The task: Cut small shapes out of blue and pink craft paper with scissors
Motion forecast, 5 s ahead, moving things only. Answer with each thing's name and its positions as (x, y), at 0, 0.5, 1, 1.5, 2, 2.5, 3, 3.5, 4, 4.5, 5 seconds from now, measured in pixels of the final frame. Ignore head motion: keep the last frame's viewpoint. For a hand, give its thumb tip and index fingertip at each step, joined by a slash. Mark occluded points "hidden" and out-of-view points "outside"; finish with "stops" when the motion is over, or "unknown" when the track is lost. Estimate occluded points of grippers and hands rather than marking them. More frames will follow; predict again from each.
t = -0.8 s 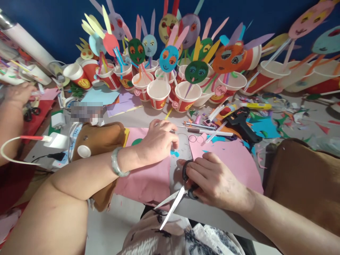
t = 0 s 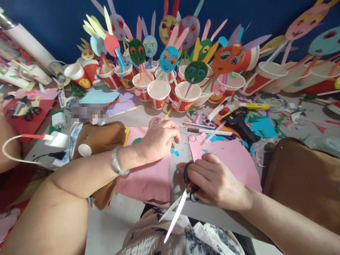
black-handled scissors: (185, 191) (186, 194) (185, 195) (185, 194) (184, 193) (184, 193) (208, 152) (203, 153) (213, 152) (213, 153) (212, 155)
small blue paper cutout: (177, 154) (177, 154) (177, 154) (177, 154) (177, 154) (178, 155) (179, 157) (185, 156) (193, 156) stops
left hand: (166, 135)/(176, 144) (168, 136)/(176, 143) (171, 137)/(177, 142) (172, 139)/(177, 144) (176, 142)/(177, 147) (182, 150)/(178, 154) (180, 148)/(177, 153) (180, 150)/(177, 154) (190, 153)/(187, 153) (189, 154)/(186, 156) (188, 156)/(186, 156)
right hand: (193, 176)/(190, 181) (192, 180)/(194, 187) (190, 181)/(194, 187) (190, 179)/(194, 187) (190, 179)/(194, 187) (189, 179)/(193, 188) (194, 156)/(195, 157) (191, 156)/(192, 155) (192, 155)/(197, 156) stops

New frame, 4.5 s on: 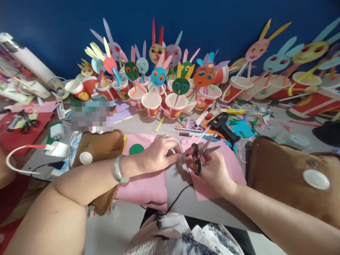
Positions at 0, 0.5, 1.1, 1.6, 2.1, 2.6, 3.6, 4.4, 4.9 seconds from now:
small blue paper cutout: (183, 156) (183, 156) (183, 157) (180, 145) (180, 146) (180, 146) (180, 148) (179, 150) (178, 150)
left hand: (181, 155)/(179, 157) (180, 157)/(179, 157) (178, 158)/(179, 158) (179, 146)/(177, 147) (178, 147)/(178, 145) (178, 149)/(180, 146) (180, 149)/(179, 148) (180, 152)/(178, 151) (179, 153)/(178, 150)
right hand: (185, 156)/(188, 156) (185, 157)/(188, 158) (184, 157)/(189, 157) (185, 162)/(200, 165) (189, 172)/(208, 166) (189, 167)/(211, 165) (188, 171)/(211, 167) (194, 163)/(214, 164) (195, 162)/(211, 160)

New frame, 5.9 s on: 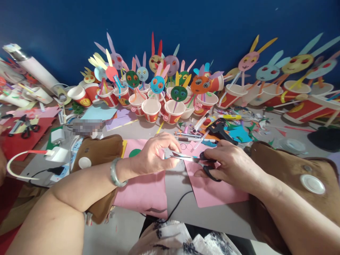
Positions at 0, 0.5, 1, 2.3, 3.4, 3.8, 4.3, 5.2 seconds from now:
black-handled scissors: (198, 160) (198, 160) (199, 160) (206, 146) (201, 146) stops
small blue paper cutout: hidden hidden hidden (178, 151) (170, 157) (171, 157) (179, 160) (170, 160)
left hand: (179, 159)/(177, 157) (179, 159)/(176, 158) (179, 159)/(177, 158) (174, 148)/(175, 152) (167, 158)/(165, 160) (167, 156)/(165, 159) (168, 155)/(176, 158) (164, 155)/(168, 159)
right hand: (198, 167)/(210, 165) (200, 164)/(210, 163) (200, 165)/(212, 164) (195, 153)/(212, 160) (195, 150)/(212, 157) stops

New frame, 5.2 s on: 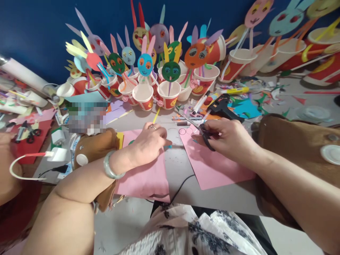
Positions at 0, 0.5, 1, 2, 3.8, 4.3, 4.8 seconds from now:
black-handled scissors: (200, 128) (200, 129) (200, 129) (217, 117) (196, 131) (199, 131) (202, 131)
small blue paper cutout: (169, 147) (167, 149) (165, 151) hidden hidden (160, 149) (160, 149)
left hand: (162, 143)/(168, 147) (158, 152)/(157, 155) (159, 145)/(163, 150) (166, 147)/(175, 147) (164, 138)/(172, 133) (156, 124)/(160, 132) (149, 114)/(158, 127)
right hand: (193, 134)/(212, 141) (193, 134)/(210, 140) (192, 134)/(211, 141) (206, 118)/(222, 128) (204, 139)/(198, 132) unknown

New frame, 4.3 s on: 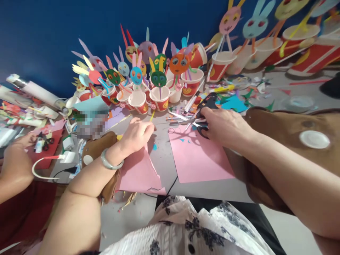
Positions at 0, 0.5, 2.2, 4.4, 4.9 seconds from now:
black-handled scissors: (189, 129) (193, 129) (232, 89) (180, 142) (177, 143)
pink paper sheet with drawn circles: (199, 154) (199, 154) (173, 117) (129, 87) (145, 92)
left hand: (150, 125)/(154, 132) (141, 117)/(149, 127) (153, 122)/(153, 121) (149, 119)/(150, 130) (156, 127)/(151, 134)

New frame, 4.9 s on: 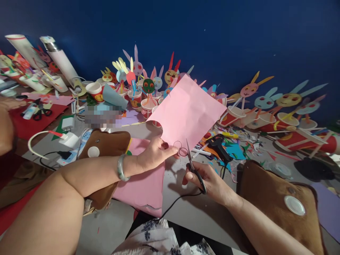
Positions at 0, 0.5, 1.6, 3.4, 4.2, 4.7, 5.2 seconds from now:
pink paper sheet with drawn circles: (186, 114) hidden (185, 113) (192, 112) (191, 113) (187, 119) (183, 124)
right hand: (183, 172)/(187, 181) (184, 172)/(186, 181) (186, 171)/(187, 182) (185, 174)/(193, 182) (183, 172)/(197, 183) (183, 172)/(198, 182) (185, 170)/(199, 180)

